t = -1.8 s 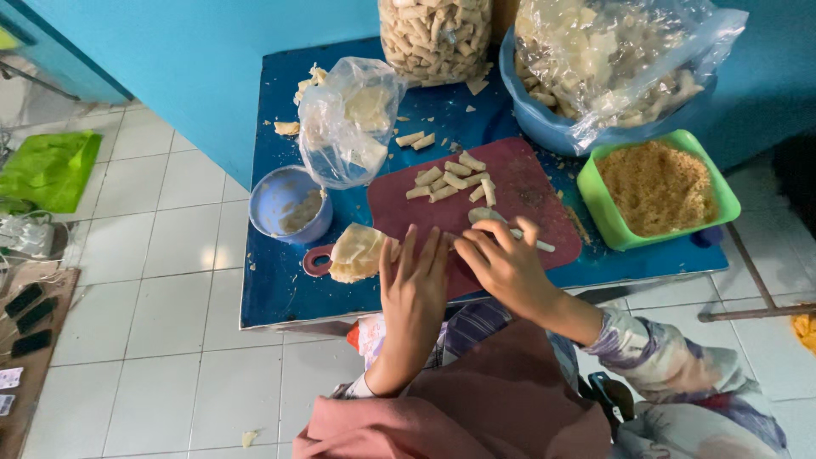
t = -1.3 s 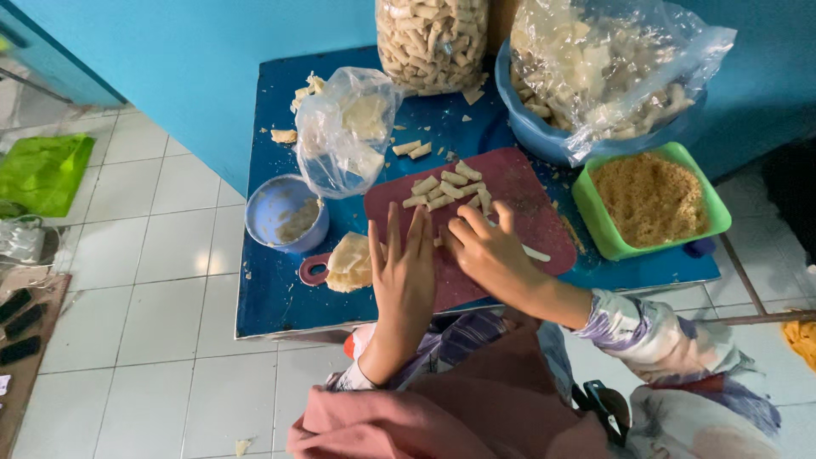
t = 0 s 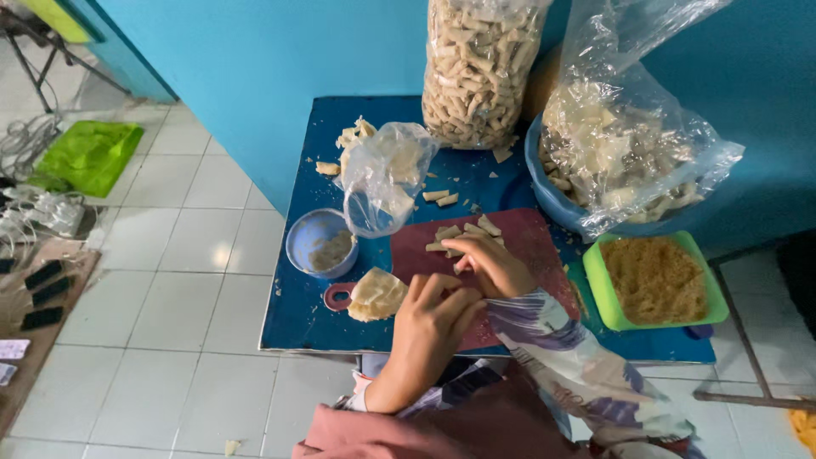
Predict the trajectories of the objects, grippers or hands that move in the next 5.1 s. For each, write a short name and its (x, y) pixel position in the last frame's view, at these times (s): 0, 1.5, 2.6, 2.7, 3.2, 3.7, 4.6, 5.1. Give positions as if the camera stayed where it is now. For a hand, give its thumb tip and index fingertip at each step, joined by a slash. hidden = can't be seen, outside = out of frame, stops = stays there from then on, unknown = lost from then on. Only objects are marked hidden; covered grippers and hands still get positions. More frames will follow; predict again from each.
white plastic spoon: (523, 307) (523, 307) (508, 296) (506, 298) (483, 308) (512, 298) (535, 338) (535, 338)
left hand: (480, 306)/(476, 296) (380, 278)/(376, 273) (473, 310)/(473, 303) (473, 320)/(478, 307) (455, 318)/(461, 304) (459, 315)/(462, 304) (444, 304)/(436, 300) (458, 307)/(440, 281)
right hand: (462, 261)/(442, 239) (405, 305)/(397, 289) (508, 286)/(503, 267) (514, 288)/(500, 272) (480, 289)/(480, 276) (524, 287)/(515, 276) (606, 269)/(608, 259) (519, 273)/(522, 275)

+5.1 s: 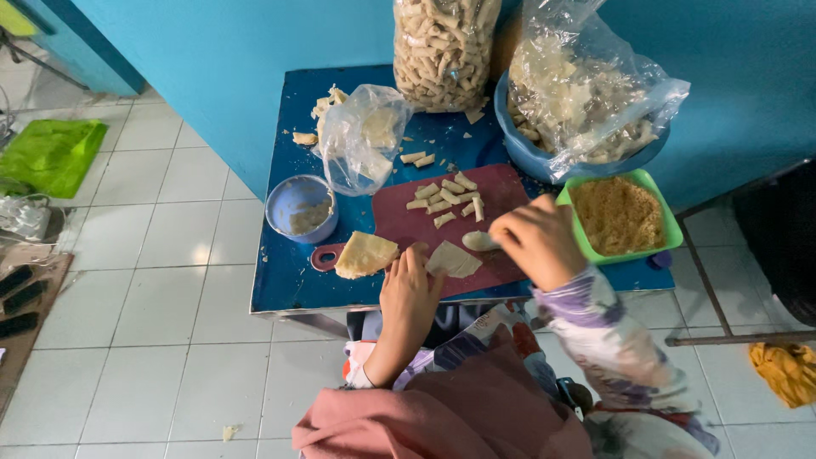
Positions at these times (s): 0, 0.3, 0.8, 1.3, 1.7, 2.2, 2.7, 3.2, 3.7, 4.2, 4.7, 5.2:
thin pastry wrapper: (453, 261) (437, 261) (445, 258) (453, 258) (454, 257) (449, 257) (446, 251) (446, 254) (445, 248) (446, 253) (445, 248) (438, 241)
left hand: (442, 272)/(424, 248) (439, 273)/(423, 251) (438, 267)/(426, 248) (436, 259)/(433, 253) (444, 262)/(438, 249) (444, 261)/(441, 249) (443, 265)/(434, 247) (437, 275)/(436, 260) (442, 260)/(434, 255) (437, 253)/(436, 240) (440, 255)/(439, 244) (423, 257)/(427, 221)
right hand: (498, 235)/(501, 235) (444, 263)/(444, 253) (454, 259)/(460, 248) (470, 262)/(474, 253) (470, 257)/(474, 254) (452, 260)/(457, 249) (451, 264)/(450, 254) (453, 274)/(445, 260) (453, 259)/(450, 250) (452, 258)/(448, 250) (454, 253)/(454, 240) (459, 255)/(448, 230)

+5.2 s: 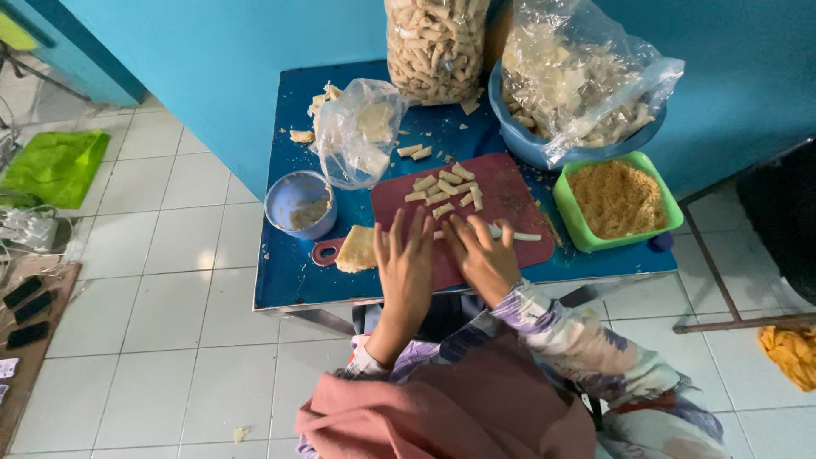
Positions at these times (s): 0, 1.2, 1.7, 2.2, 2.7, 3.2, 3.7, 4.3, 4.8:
white plastic spoon: (507, 233) (507, 233) (507, 233) (507, 233) (485, 230) (477, 227) (454, 232) (453, 231) (459, 234)
stack of pastry wrappers: (358, 249) (375, 246) (381, 248) (363, 249) stops
thin pastry wrapper: (439, 235) hidden (448, 229) (448, 229) (448, 229) (443, 220) (441, 196) stops
thin pastry wrapper: hidden hidden (379, 235) (305, 246) (441, 251) stops
left hand: (425, 251)/(427, 215) (394, 251)/(381, 241) (373, 239)/(370, 230) (288, 241)/(277, 235) (460, 273)/(464, 262) (438, 240)/(450, 215) (417, 259)/(419, 246) stops
right hand: (460, 248)/(449, 224) (415, 247)/(404, 239) (410, 256)/(389, 239) (427, 249)/(405, 231) (496, 244)/(491, 227) (494, 240)/(482, 226) (461, 251)/(452, 240) (467, 255)/(463, 245) (476, 258)/(469, 248)

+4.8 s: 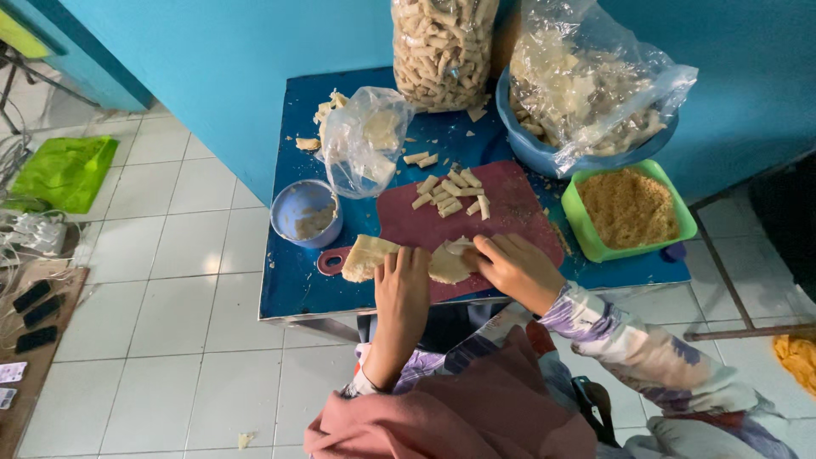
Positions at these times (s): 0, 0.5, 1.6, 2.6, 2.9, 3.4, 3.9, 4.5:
white plastic spoon: (468, 246) (488, 229) (499, 237) stops
left hand: (422, 271)/(425, 258) (429, 271)/(422, 264) (430, 268)/(422, 260) (443, 278)/(424, 254) (440, 274)/(429, 253) (443, 272)/(439, 267) (448, 271)/(444, 262) (442, 287)/(439, 267)
right hand: (482, 265)/(475, 255) (507, 250)/(499, 240) (613, 211)/(612, 212) (449, 274)/(447, 262) (475, 263)/(477, 253) (477, 265)/(483, 260) (461, 268)/(468, 256) (466, 283)/(450, 269)

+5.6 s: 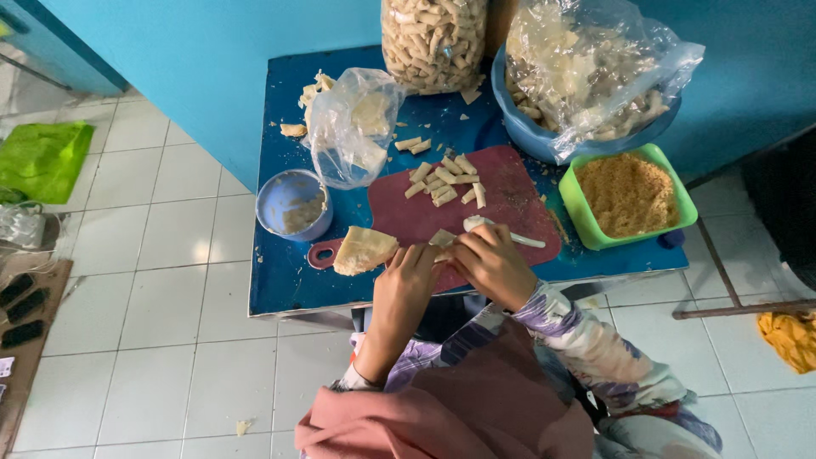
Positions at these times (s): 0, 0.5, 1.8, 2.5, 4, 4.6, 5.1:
white plastic spoon: (504, 233) (504, 233) (504, 233) (504, 233) (491, 229) (488, 227) (496, 229)
stack of pastry wrappers: (363, 250) (363, 250) (376, 244) (377, 241) (364, 250) stops
thin pastry wrapper: (444, 245) (440, 238) (441, 229) (457, 182) (471, 178) (471, 168) (511, 159)
thin pastry wrapper: hidden hidden hidden hidden (438, 240) (423, 213) (452, 242)
left hand: (439, 267)/(436, 254) (436, 245)/(435, 225) (370, 253)/(368, 237) (382, 247)/(379, 245) (426, 233)/(419, 233) (422, 220)/(416, 222) (463, 265)/(462, 251)
right hand: (451, 263)/(448, 248) (450, 253)/(446, 237) (454, 241)/(443, 214) (452, 179)/(455, 173) (505, 237)/(499, 207) (482, 196)/(488, 163) (522, 235)/(516, 213)

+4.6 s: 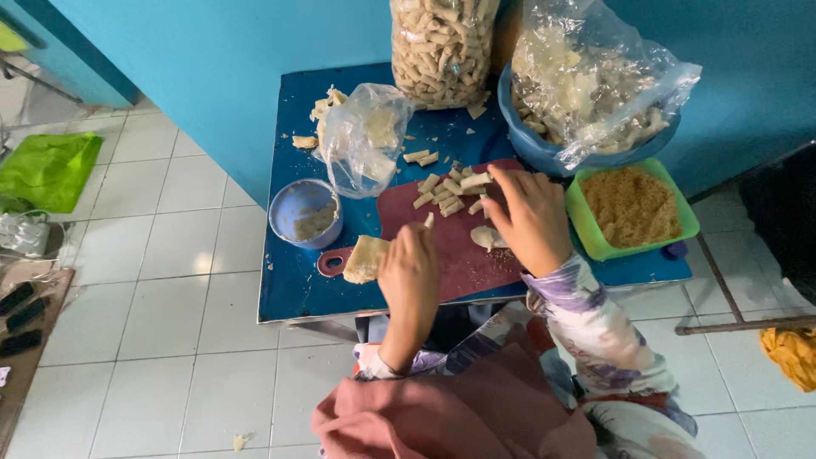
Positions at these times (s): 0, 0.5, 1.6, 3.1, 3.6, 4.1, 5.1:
white plastic spoon: (492, 238) (500, 241) (503, 241) (483, 234) (475, 237) (472, 234) (479, 226)
thin pastry wrapper: (476, 181) (515, 173) stops
thin pastry wrapper: (428, 224) (457, 253) stops
left hand: (427, 232)/(421, 234) (467, 277)/(466, 262) (468, 282)/(472, 259) (472, 295)/(471, 266) stops
right hand: (487, 208)/(492, 176) (526, 247)/(520, 226) (515, 175)/(516, 163) (501, 239)/(494, 231) (492, 241)/(484, 235) (494, 242)/(472, 228) (505, 237)/(476, 228)

